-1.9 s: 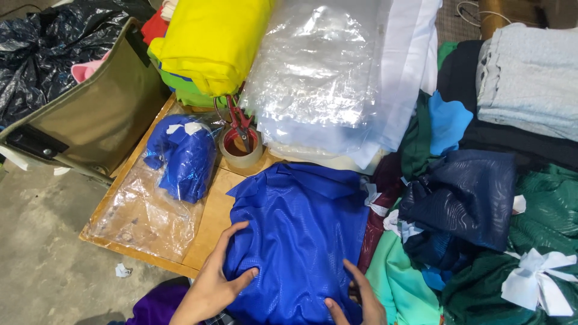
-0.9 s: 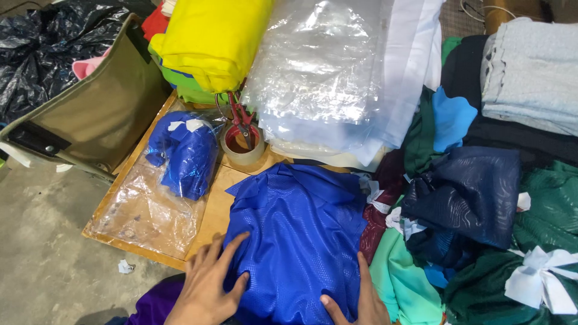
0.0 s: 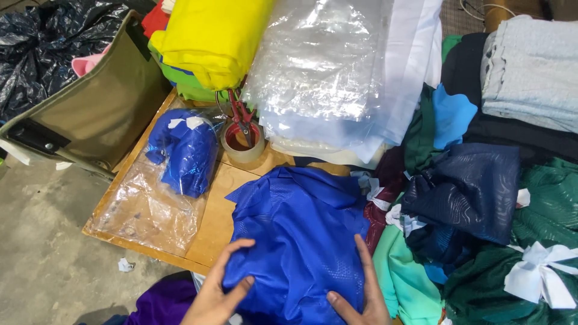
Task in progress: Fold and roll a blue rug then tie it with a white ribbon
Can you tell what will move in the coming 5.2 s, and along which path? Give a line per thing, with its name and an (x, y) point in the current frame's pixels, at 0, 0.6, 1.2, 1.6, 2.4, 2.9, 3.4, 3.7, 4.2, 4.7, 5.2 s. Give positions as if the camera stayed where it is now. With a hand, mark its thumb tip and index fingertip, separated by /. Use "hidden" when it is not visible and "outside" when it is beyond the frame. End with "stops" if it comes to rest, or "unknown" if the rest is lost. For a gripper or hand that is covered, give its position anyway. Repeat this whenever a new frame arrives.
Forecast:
blue cloth rug: (298, 248) (298, 249) (301, 250) (301, 253) (300, 251) (291, 247) stops
left hand: (252, 276)/(252, 241) (244, 246)/(245, 217) (249, 270)/(247, 246) (240, 261)/(232, 242) (239, 226)/(220, 213) (225, 221)/(202, 213) (218, 206)/(196, 200) (219, 196)/(199, 190) (221, 197)/(202, 191) (225, 209)/(206, 200) (227, 210)/(210, 202)
right hand: (329, 291)/(359, 235) (358, 261)/(379, 203) (359, 276)/(358, 230) (363, 278)/(372, 222) (381, 245)/(389, 195) (371, 293)/(384, 205) (359, 248)/(382, 197) (354, 269)/(373, 198) (354, 264)/(368, 209) (352, 244)/(365, 203) (351, 241)/(365, 215)

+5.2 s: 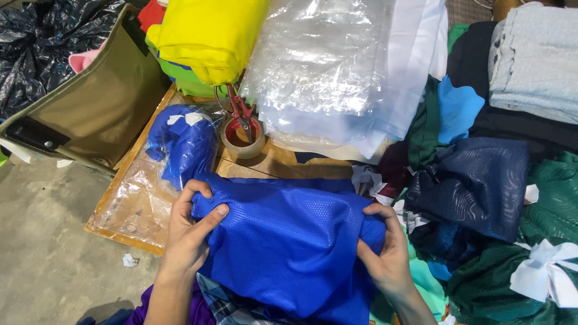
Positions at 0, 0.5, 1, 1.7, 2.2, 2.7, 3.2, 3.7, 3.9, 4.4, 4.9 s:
blue cloth rug: (289, 244) (289, 242) (290, 240) (292, 239) (291, 240) (288, 237) (292, 227) (293, 225) (289, 209) (297, 217) (291, 232)
left hand: (226, 207)/(208, 200) (235, 196)/(218, 190) (241, 194)/(228, 188) (238, 193)/(224, 188) (234, 201)/(221, 191) (225, 207)/(212, 191) (235, 185)/(220, 162) (244, 173)/(232, 146) (226, 147)/(207, 119) (197, 259)/(169, 262) (214, 289)/(210, 268)
right hand: (352, 237)/(366, 212) (346, 240)/(354, 226) (331, 245)/(331, 225) (359, 235)/(354, 231) (354, 228)/(358, 211) (358, 228)/(367, 198) (371, 202)/(380, 168) (360, 189)/(373, 157) (374, 165)/(396, 131) (378, 289)/(404, 287) (350, 301)/(366, 258)

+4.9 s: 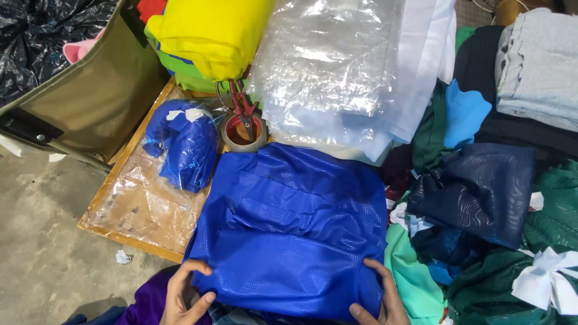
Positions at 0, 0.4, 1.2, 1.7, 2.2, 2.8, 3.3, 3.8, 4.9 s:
blue cloth rug: (291, 233) (292, 233) (290, 238) (291, 241) (289, 232) (296, 221) stops
left hand: (212, 291)/(208, 269) (211, 286)/(209, 246) (217, 293)/(207, 246) (225, 283)/(227, 241) (214, 260)/(201, 229) (240, 208)/(233, 190) (239, 206)/(231, 182) (259, 297)/(262, 258) (223, 269)/(250, 249)
right hand: (350, 303)/(366, 260) (344, 297)/(367, 256) (346, 299)/(366, 241) (349, 292)/(367, 240) (363, 267)/(376, 198) (356, 217)/(371, 168) (352, 219)/(375, 177) (317, 286)/(312, 263) (347, 284)/(333, 269)

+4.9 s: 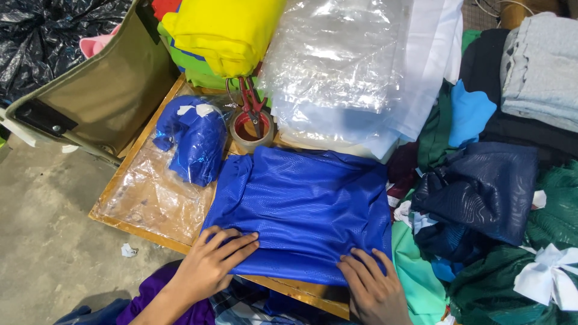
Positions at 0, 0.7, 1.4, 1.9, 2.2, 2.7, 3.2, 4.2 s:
blue cloth rug: (303, 217) (302, 214) (297, 207) (298, 225) (299, 221) (295, 217) (297, 219) (297, 227)
left hand: (231, 263)/(257, 243) (226, 241)/(246, 231) (232, 257)/(246, 214) (220, 282)/(246, 263) (223, 261)/(250, 244) (247, 218)/(241, 228) (251, 233)/(235, 242) (243, 267)/(241, 264)
right hand: (352, 281)/(339, 265) (373, 259)/(355, 244) (373, 262)/(364, 233) (361, 293)/(342, 274) (357, 263)/(343, 246) (344, 233)/(349, 236) (345, 249)/(343, 242) (346, 281)/(343, 273)

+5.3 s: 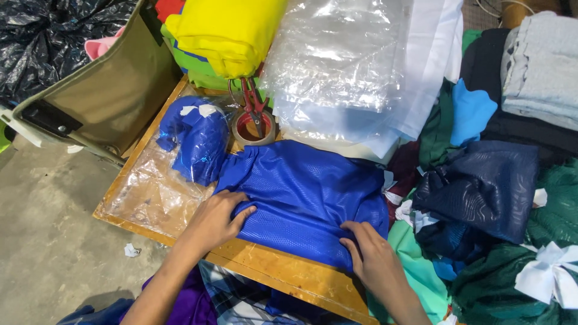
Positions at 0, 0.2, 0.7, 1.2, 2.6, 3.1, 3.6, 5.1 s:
blue cloth rug: (303, 203) (303, 204) (299, 202) (299, 203) (306, 187) (303, 187) stops
left hand: (256, 209)/(247, 210) (253, 209)/(244, 198) (246, 230)/(267, 225) (274, 258)/(278, 221) (268, 183)/(263, 189) (265, 187)/(274, 179) (281, 213)/(280, 191) (297, 219)/(297, 188)
right hand: (341, 243)/(342, 228) (341, 243)/(346, 233) (341, 255)/(335, 240) (329, 268)/(336, 238) (359, 214)/(357, 202) (361, 215)/(345, 200) (323, 226)/(332, 205) (332, 188)/(336, 191)

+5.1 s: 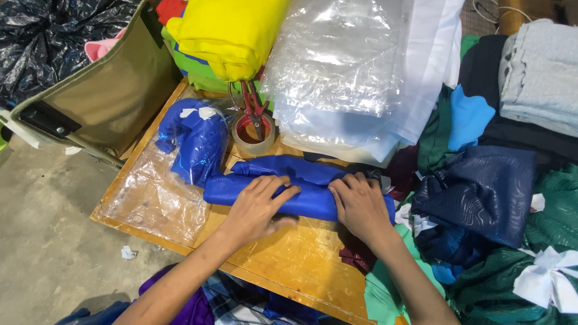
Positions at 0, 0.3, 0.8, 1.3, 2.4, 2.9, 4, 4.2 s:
blue cloth rug: (300, 191) (301, 189) (302, 190) (303, 190) (301, 187) (304, 192) (308, 185) (309, 182)
left hand: (296, 222)/(297, 190) (297, 207)/(296, 183) (299, 212)/(299, 178) (291, 213)/(302, 172) (289, 213)/(303, 162) (288, 213)/(302, 179) (312, 205)/(307, 225) (319, 191)/(325, 219)
right hand: (332, 190)/(335, 194) (313, 207)/(323, 185) (309, 222)/(322, 184) (305, 221)/(326, 196) (308, 218)/(324, 183) (310, 224)/(325, 181) (317, 213)/(333, 182) (318, 210)/(338, 184)

